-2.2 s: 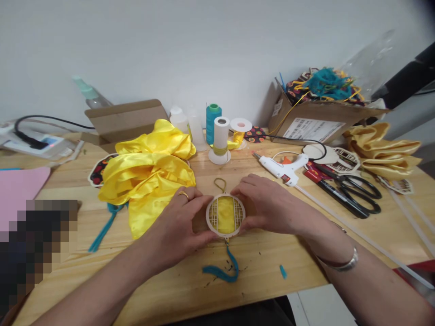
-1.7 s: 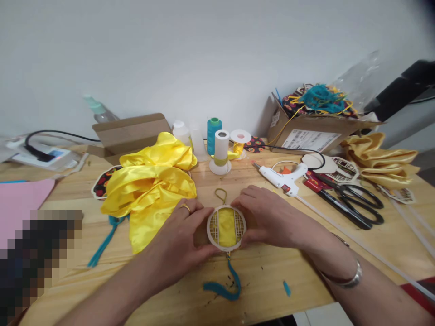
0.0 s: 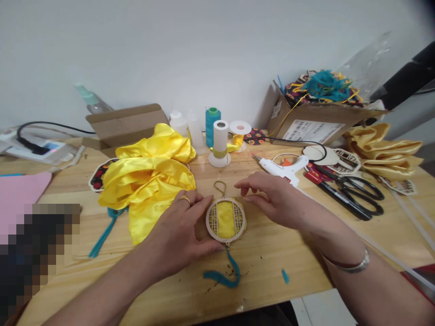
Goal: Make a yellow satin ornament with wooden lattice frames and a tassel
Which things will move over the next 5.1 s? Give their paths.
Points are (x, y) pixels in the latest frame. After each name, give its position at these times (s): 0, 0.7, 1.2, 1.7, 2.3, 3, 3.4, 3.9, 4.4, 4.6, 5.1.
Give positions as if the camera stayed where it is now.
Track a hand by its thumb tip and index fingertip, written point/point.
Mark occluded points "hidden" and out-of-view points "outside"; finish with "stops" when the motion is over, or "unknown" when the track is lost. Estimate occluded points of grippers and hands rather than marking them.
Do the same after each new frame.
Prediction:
round wooden lattice frame: (226, 220) (225, 219) (228, 218) (229, 217) (229, 216) (228, 216) (229, 216) (228, 216) (226, 214) (211, 198) (192, 183)
left hand: (222, 242)/(217, 203) (222, 237)/(219, 206) (226, 242)/(218, 195) (227, 236)/(221, 201) (228, 234)/(221, 198) (228, 235)/(221, 199) (229, 239)/(220, 198) (227, 236)/(220, 197) (225, 232)/(220, 195) (211, 212)/(203, 184) (197, 201)/(198, 176)
right hand: (248, 195)/(236, 189) (245, 198)/(234, 190) (246, 193)/(233, 189) (246, 194)/(233, 189) (247, 190)/(234, 186) (250, 192)/(236, 186) (251, 193)/(238, 189) (250, 195)/(238, 194) (250, 197)/(239, 199) (250, 198)/(239, 197) (249, 196)/(235, 193)

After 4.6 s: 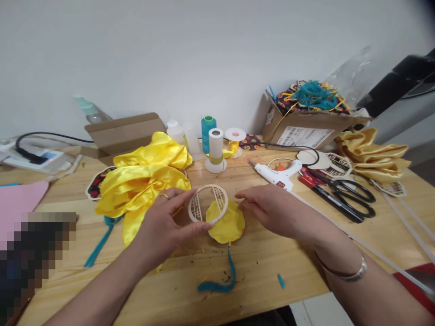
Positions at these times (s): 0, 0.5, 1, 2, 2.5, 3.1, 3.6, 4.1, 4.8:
round wooden lattice frame: (208, 205) (189, 190) (187, 188) stops
left hand: (208, 218)/(199, 190) (193, 208)/(194, 183) (212, 228)/(219, 210) (213, 228)/(219, 209) (219, 235)/(226, 207) (219, 235)/(226, 207) (220, 234)/(226, 208) (219, 235)/(225, 208) (200, 218)/(217, 201)
right hand: (246, 203)/(235, 203) (245, 201)/(231, 198) (239, 206)/(224, 205) (242, 198)/(228, 200) (241, 199)/(226, 201) (244, 197)/(228, 198) (240, 199)/(228, 203) (247, 194)/(232, 195) (243, 204)/(234, 212)

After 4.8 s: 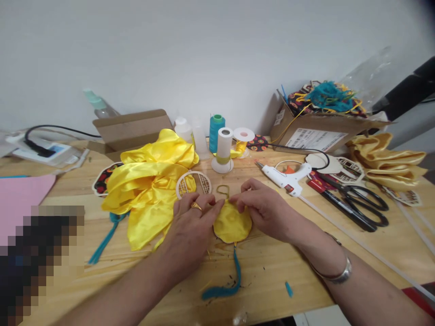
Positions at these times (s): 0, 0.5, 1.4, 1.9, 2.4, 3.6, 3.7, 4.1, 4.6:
octagonal wooden lattice frame: (346, 168) (346, 168) (346, 168) (346, 168) (346, 168) (364, 162) (391, 161) (252, 198) (228, 210)
left hand: (206, 218)/(224, 201) (208, 217)/(224, 204) (209, 210)/(219, 197) (222, 226)/(222, 216) (211, 213)/(217, 209) (206, 215)/(208, 222) (205, 214)/(209, 217) (208, 209)/(217, 203) (217, 207)/(219, 198)
right hand: (251, 206)/(241, 214) (250, 203)/(244, 213) (245, 206)/(237, 203) (242, 229)/(241, 218) (229, 213)/(234, 213) (383, 161)/(380, 177) (412, 158)/(402, 173) (274, 189)/(280, 204) (243, 238)/(241, 182)

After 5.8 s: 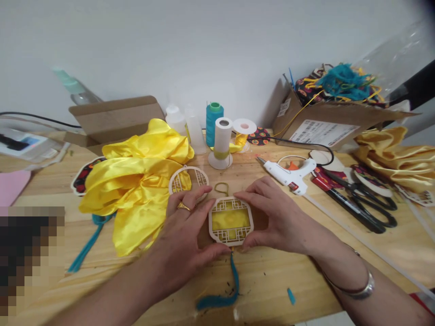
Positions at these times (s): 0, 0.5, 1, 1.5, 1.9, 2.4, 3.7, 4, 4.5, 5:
round wooden lattice frame: (189, 183) (189, 183) (189, 183) (189, 183) (189, 183) (189, 183) (189, 183) (190, 185) (265, 167) (299, 169)
left hand: (225, 240)/(220, 201) (225, 243)/(221, 202) (224, 242)/(221, 203) (223, 240)/(221, 204) (224, 241)/(222, 206) (226, 242)/(219, 204) (221, 237)/(225, 205) (208, 243)/(210, 244) (201, 234)/(209, 243) (202, 220)/(210, 219)
right hand: (242, 251)/(233, 197) (241, 251)/(232, 199) (242, 251)/(233, 200) (242, 252)/(232, 199) (241, 251)/(232, 201) (241, 250)/(231, 201) (238, 209)/(231, 184) (204, 178)/(198, 173) (282, 154)/(276, 157) unknown

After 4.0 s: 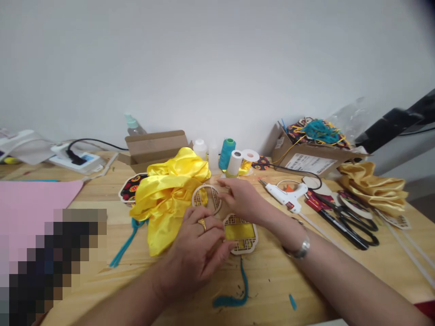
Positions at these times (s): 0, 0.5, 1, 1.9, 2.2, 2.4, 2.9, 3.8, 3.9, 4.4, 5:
round wooden lattice frame: (207, 199) (266, 188) (294, 191) (346, 196) stops
left hand: (226, 242)/(228, 243) (221, 235)/(226, 243) (220, 226)/(226, 225) (235, 250)/(232, 226) (236, 250)/(232, 226) (236, 249)/(232, 226) (236, 250)/(230, 230) (238, 251)/(229, 232) (239, 255)/(230, 230) (234, 252)/(230, 230) (232, 248)/(228, 228)
right hand: (220, 193)/(215, 190) (278, 178)/(274, 180) unknown

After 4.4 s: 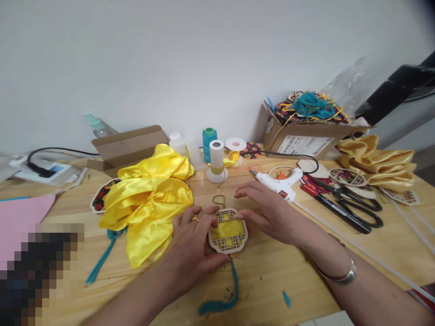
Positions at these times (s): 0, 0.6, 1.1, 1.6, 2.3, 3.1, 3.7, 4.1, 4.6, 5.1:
octagonal wooden lattice frame: (228, 231) (226, 230) (224, 225) (225, 222) (222, 225) (224, 228) (225, 229) (226, 229) (226, 231) (223, 233)
yellow satin pouch with teal tassel: (228, 231) (226, 230) (224, 225) (225, 222) (222, 226) (224, 228) (225, 229) (226, 229) (226, 231) (223, 233)
left hand: (224, 252)/(217, 230) (221, 248)/(215, 228) (221, 243)/(213, 223) (220, 243)/(208, 214) (211, 224)/(218, 207) (216, 226)/(218, 218) (212, 216)/(219, 208) (214, 220)/(218, 209) (215, 224)/(219, 210) (212, 228)/(218, 207)
right hand: (236, 214)/(235, 199) (243, 200)/(238, 204) (234, 212)/(233, 217) (234, 209)/(241, 218) (233, 213)/(237, 223) (234, 211)/(241, 224) (230, 208)/(237, 221) (230, 208)/(239, 223) (229, 209)/(238, 225) (231, 214)/(234, 225)

